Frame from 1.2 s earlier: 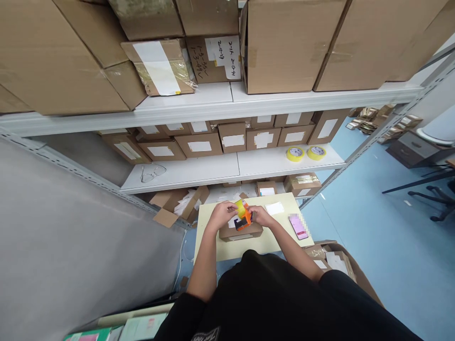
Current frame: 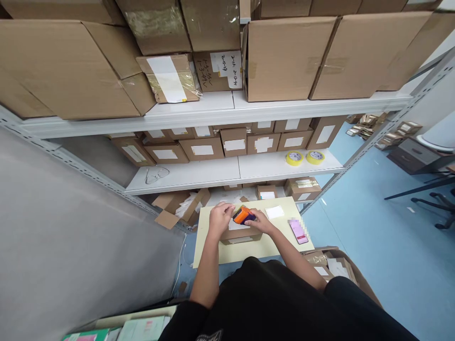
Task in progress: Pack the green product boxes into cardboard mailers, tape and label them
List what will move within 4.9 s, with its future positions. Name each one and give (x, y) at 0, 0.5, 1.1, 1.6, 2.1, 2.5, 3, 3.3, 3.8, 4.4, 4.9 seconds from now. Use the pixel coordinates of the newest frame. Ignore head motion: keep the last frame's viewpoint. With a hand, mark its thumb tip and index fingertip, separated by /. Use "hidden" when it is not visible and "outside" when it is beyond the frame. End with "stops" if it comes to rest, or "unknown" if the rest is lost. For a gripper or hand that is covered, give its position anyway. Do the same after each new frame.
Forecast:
orange and blue tape dispenser: (244, 216) (251, 218) (251, 217) (249, 219) (248, 219) (251, 221) (282, 218) (266, 216) (218, 224) (245, 224) (276, 227)
brown cardboard mailer box: (240, 229) (240, 229) (240, 229) (240, 229) (240, 229) (243, 227) (246, 224) (236, 224) (215, 229) (245, 228) (243, 226)
left hand: (233, 206)/(236, 209) (217, 206)/(220, 207) (206, 220)/(207, 222) (220, 226)/(219, 228) (216, 225)/(213, 225) (230, 224)/(226, 224) (232, 222)/(229, 223) (221, 223)/(222, 225) (203, 223)/(206, 224) (233, 222)/(235, 222) (232, 221)/(235, 224)
right hand: (245, 223)/(245, 218) (251, 222)/(252, 218) (250, 219)/(259, 219) (247, 221)/(256, 219) (249, 218)/(254, 218) (250, 221)/(258, 220) (283, 218)/(289, 216) (266, 215)/(273, 215) (217, 222)/(225, 222) (245, 225)/(253, 224) (276, 226)/(284, 228)

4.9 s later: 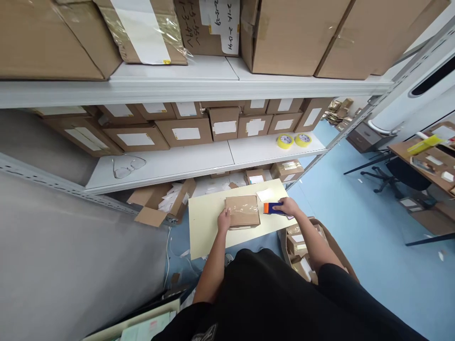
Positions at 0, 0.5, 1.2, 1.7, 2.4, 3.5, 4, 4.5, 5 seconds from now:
orange and blue tape dispenser: (273, 208) (227, 211) (248, 212) (280, 207) (223, 209) (253, 214) (265, 213) stops
brown cardboard mailer box: (242, 212) (223, 215) (237, 213) (246, 212) hidden (228, 213) (227, 212) (229, 212) (233, 205)
left hand: (229, 209)/(231, 211) (203, 210)/(201, 209) unknown
right hand: (274, 208)/(280, 209) (226, 210)/(234, 210) (246, 213)/(253, 209) (281, 208)/(285, 207) (220, 210)/(229, 204) (252, 213)/(255, 211) (269, 217)/(269, 213) (245, 205)/(240, 207) (251, 209)/(245, 211)

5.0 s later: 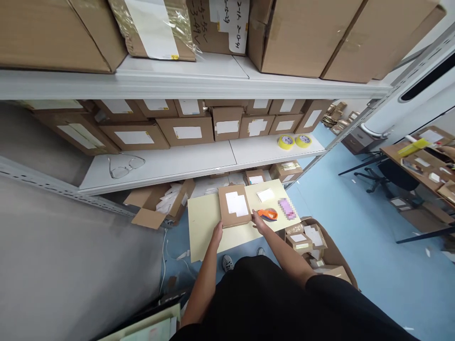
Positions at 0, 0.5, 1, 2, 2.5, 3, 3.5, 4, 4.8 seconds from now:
strip of white labels: (266, 195) (266, 195) (264, 193) (263, 195) (266, 190) (274, 185) (276, 184) (282, 181) (283, 185)
left hand: (221, 219)/(225, 218) (232, 200)/(233, 197) unknown
right hand: (253, 209)/(247, 212) (265, 200)/(262, 196) (270, 195)/(269, 191) (272, 200)/(267, 193) (274, 188)/(272, 186) (285, 181)/(287, 183) (290, 177)/(283, 180) (291, 176)/(288, 177) (302, 180)/(299, 183)

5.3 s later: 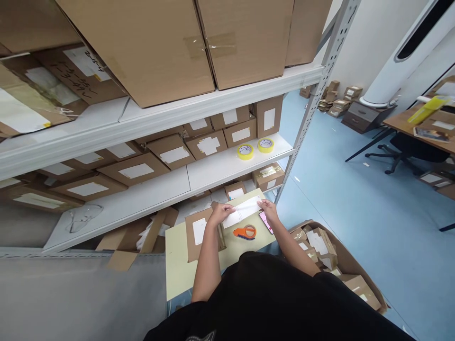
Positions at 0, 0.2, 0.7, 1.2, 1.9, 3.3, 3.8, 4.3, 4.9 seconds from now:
strip of white labels: (242, 210) (243, 210) (243, 209) (241, 210) (243, 212) (251, 201) (242, 208) (239, 217) (239, 217)
single white label: hidden hidden hidden hidden hidden (228, 211) (232, 222) (216, 212) (222, 207)
left hand: (235, 210)/(235, 212) (236, 210)/(235, 212) (240, 216)/(239, 212) (236, 220)/(237, 217) (240, 213)/(238, 215) (229, 205)/(228, 204) (229, 220)/(228, 222) (215, 216)/(216, 216) (222, 212)/(222, 210)
right hand: (257, 202)/(258, 204) (258, 202)/(259, 204) (260, 198)/(261, 200) (259, 200)/(260, 201) (258, 203)/(256, 204) (259, 199)/(258, 197) (238, 218)/(234, 207) (233, 218)/(233, 219) (238, 215)/(239, 218)

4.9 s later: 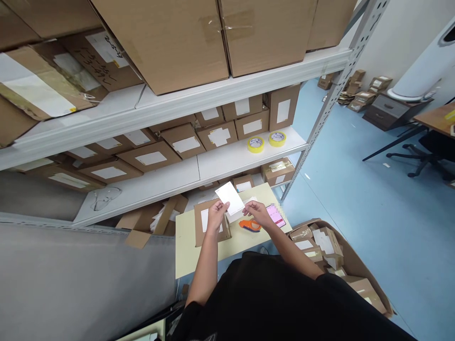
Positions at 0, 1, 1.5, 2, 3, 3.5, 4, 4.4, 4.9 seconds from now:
single white label: (230, 198) (230, 206) (212, 198) (163, 225) (174, 220) (199, 231) (204, 233) (204, 232) (185, 237)
label backing paper: hidden hidden (185, 206) (126, 239) hidden hidden hidden hidden hidden
left hand: (229, 202)/(229, 201) (232, 204)/(234, 205) (173, 210)/(178, 213) (116, 247)/(129, 246) (172, 236)/(172, 233) (193, 239)/(191, 241) (199, 242)/(196, 243) (201, 236)/(201, 227) (188, 238)/(185, 232)
right hand: (245, 207)/(245, 210) (233, 204)/(235, 205) (222, 201)/(226, 205) (163, 224)/(169, 220) (172, 229)/(178, 234) (202, 238)/(203, 236) (209, 240)/(211, 235) (212, 239)/(210, 232) (214, 231)/(222, 224)

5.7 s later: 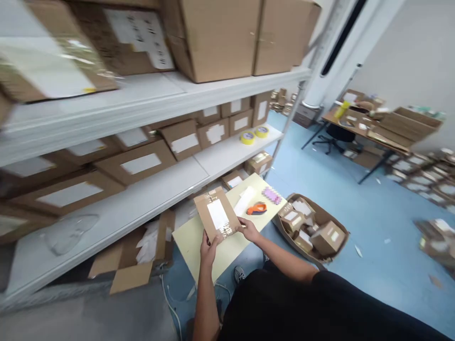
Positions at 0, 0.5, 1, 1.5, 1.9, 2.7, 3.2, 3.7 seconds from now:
brown cardboard mailer box: (217, 215) (274, 197) (326, 208) (328, 215) stops
left hand: (219, 235)/(210, 226) (283, 200)/(276, 192) (348, 192)/(340, 187) (332, 184)/(326, 181) (279, 188)/(273, 183) (242, 210)/(235, 207) (250, 222)/(243, 221) (249, 220)/(241, 220)
right hand: (236, 229)/(232, 219) (301, 208)/(300, 202) (370, 215)/(372, 213) (356, 195)/(355, 191) (296, 185)/(294, 178) (259, 206)/(254, 198) (266, 216)/(261, 211) unknown

